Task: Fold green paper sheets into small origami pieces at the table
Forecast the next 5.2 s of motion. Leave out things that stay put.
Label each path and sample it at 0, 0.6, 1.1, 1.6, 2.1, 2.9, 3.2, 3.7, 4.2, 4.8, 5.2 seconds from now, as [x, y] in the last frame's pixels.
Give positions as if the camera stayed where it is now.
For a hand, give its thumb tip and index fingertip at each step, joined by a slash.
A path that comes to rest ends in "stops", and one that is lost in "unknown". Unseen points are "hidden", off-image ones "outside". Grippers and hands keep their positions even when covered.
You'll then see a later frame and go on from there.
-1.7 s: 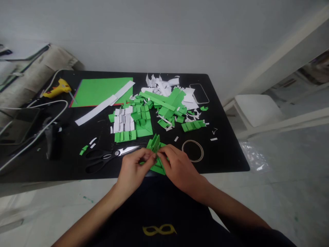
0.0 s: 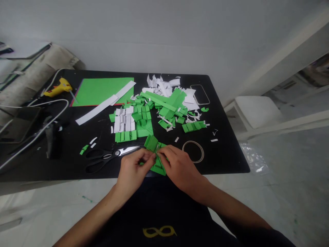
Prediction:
small folded green paper piece with pleats: [151, 145] [153, 146] [150, 144] [151, 144] [148, 144] [133, 148] [129, 147] [128, 144] [127, 149] [140, 157] [142, 155]
left hand: [153, 156]/[152, 162] [153, 157]/[153, 164] [153, 154]/[152, 160] [153, 155]/[152, 161] [151, 154]/[150, 161] [138, 156]/[137, 163] [134, 156]/[133, 162] [131, 154]/[132, 158] [131, 158]/[127, 165] [142, 169]/[134, 174] [139, 163]/[138, 162]
right hand: [160, 154]/[157, 156] [159, 155]/[159, 161] [160, 152]/[158, 157] [159, 153]/[157, 157] [174, 142]/[171, 144] [139, 123]/[137, 110] [144, 122]/[140, 122] [171, 134]/[168, 129] [162, 148]/[156, 150] [136, 160]/[140, 157] [141, 160]/[146, 155]

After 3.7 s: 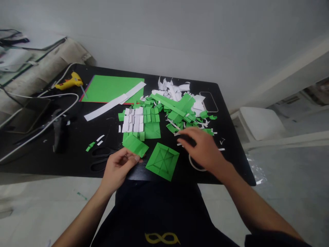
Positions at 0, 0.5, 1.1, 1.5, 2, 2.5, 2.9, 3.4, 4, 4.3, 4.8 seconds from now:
small folded green paper piece with pleats: [136, 145] [134, 150] [149, 159] [152, 158] [139, 149] [138, 149] [137, 148] [148, 151] [162, 150] [164, 149] [164, 147]
green origami square sheet: [163, 161] [164, 162] [166, 169] [166, 169] [164, 162] [162, 164] [163, 165] [163, 165] [166, 168] stops
left hand: [139, 156]/[138, 160] [137, 160]/[133, 166] [149, 172]/[141, 177] [148, 167]/[145, 165] [138, 153]/[135, 149] [137, 153]/[132, 144] [137, 153]/[135, 146] [147, 159]/[151, 151] [161, 157]/[163, 147] [159, 156]/[160, 144] [159, 158]/[156, 147]
right hand: [180, 139]/[177, 134] [168, 152]/[162, 153] [147, 163]/[149, 160] [152, 164]/[155, 159] [169, 152]/[167, 147] [166, 153]/[163, 149] [169, 156]/[169, 150] [169, 155]/[170, 150] [170, 156]/[169, 153] [172, 154]/[174, 153] [172, 152]/[175, 150]

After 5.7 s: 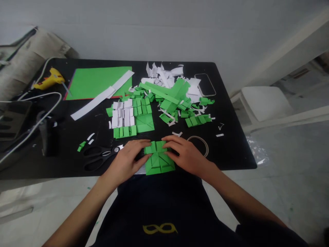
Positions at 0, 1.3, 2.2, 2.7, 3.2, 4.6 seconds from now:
small folded green paper piece with pleats: [156, 148] [132, 137] [114, 134] [116, 136] [93, 128] [84, 125]
green origami square sheet: [160, 161] [161, 159] [160, 138] [149, 127] [160, 139] [155, 148]
left hand: [150, 155]/[152, 146] [126, 146]/[125, 137] [111, 145]/[113, 139] [113, 146]/[112, 139] [89, 138]/[85, 135] [146, 154]/[137, 143]
right hand: [166, 150]/[162, 150] [167, 154]/[160, 138] [171, 135]/[168, 131] [162, 126]/[157, 118] [169, 136]/[167, 129] [169, 145]/[168, 133]

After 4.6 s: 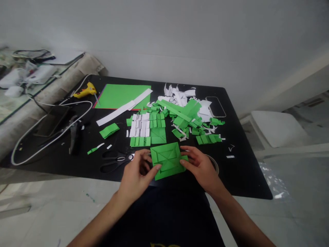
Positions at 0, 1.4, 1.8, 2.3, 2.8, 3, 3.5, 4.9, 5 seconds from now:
green origami square sheet: [168, 161] [167, 148] [172, 154] [170, 173] [165, 171] [166, 168] [166, 166] [171, 159] [171, 158]
left hand: [158, 165]/[150, 153] [144, 152]/[137, 146] [139, 157]/[139, 150] [161, 161]/[157, 149] [152, 153]/[150, 150] [153, 152]/[148, 148] [160, 162]/[156, 158] [159, 162]/[158, 154] [158, 162]/[158, 154]
right hand: [180, 160]/[179, 148] [189, 152]/[192, 155] [203, 146]/[202, 147] [187, 151]/[187, 150] [177, 157]/[179, 146] [176, 155]/[174, 156] [175, 162]/[174, 155] [185, 158]/[183, 147] [185, 157]/[184, 147]

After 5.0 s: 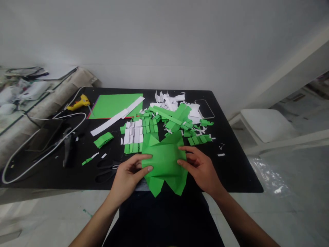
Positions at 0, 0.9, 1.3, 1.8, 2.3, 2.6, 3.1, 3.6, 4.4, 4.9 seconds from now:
green origami square sheet: [164, 162] [161, 172] [163, 167] [164, 167] [160, 172] [161, 175] [168, 173] [177, 184] [169, 172] [171, 173]
left hand: [152, 167]/[152, 159] [147, 157]/[146, 160] [158, 166]/[153, 157] [149, 159]/[149, 165] [149, 161]/[150, 159] [150, 160]/[150, 156] [156, 167]/[155, 153] [162, 174]/[166, 165] [133, 153]/[135, 144] [133, 150]/[133, 144]
right hand: [177, 159]/[176, 150] [167, 173]/[169, 161] [169, 167]/[169, 160] [178, 155]/[177, 167] [177, 152]/[160, 166] [175, 164]/[167, 165] [176, 182]/[169, 151] [189, 179]/[180, 155] [168, 152]/[162, 145] [142, 152]/[141, 146]

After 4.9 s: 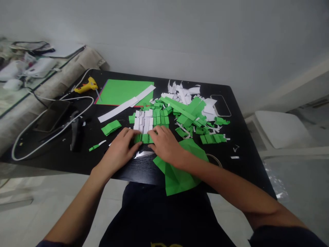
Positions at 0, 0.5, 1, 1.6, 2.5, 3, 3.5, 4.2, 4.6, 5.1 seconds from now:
pleated green paper strip: [144, 139] [144, 132] [148, 124] [147, 138] [147, 141] [148, 141] [148, 143] [149, 147] stops
left hand: [140, 142]/[141, 135] [142, 141]/[143, 126] [140, 125]/[146, 123] [142, 137]/[140, 135] [141, 137]/[143, 133] [143, 134]/[146, 131] [144, 136]/[146, 129] [143, 131]/[145, 129] [142, 131]/[144, 131] [150, 139]/[144, 129]
right hand: [149, 144]/[149, 138] [149, 133]/[150, 125] [153, 124]/[154, 120] [157, 141]/[157, 133] [157, 144]/[152, 134] [154, 145]/[150, 138] [160, 145]/[150, 139] [158, 155]/[154, 151] stops

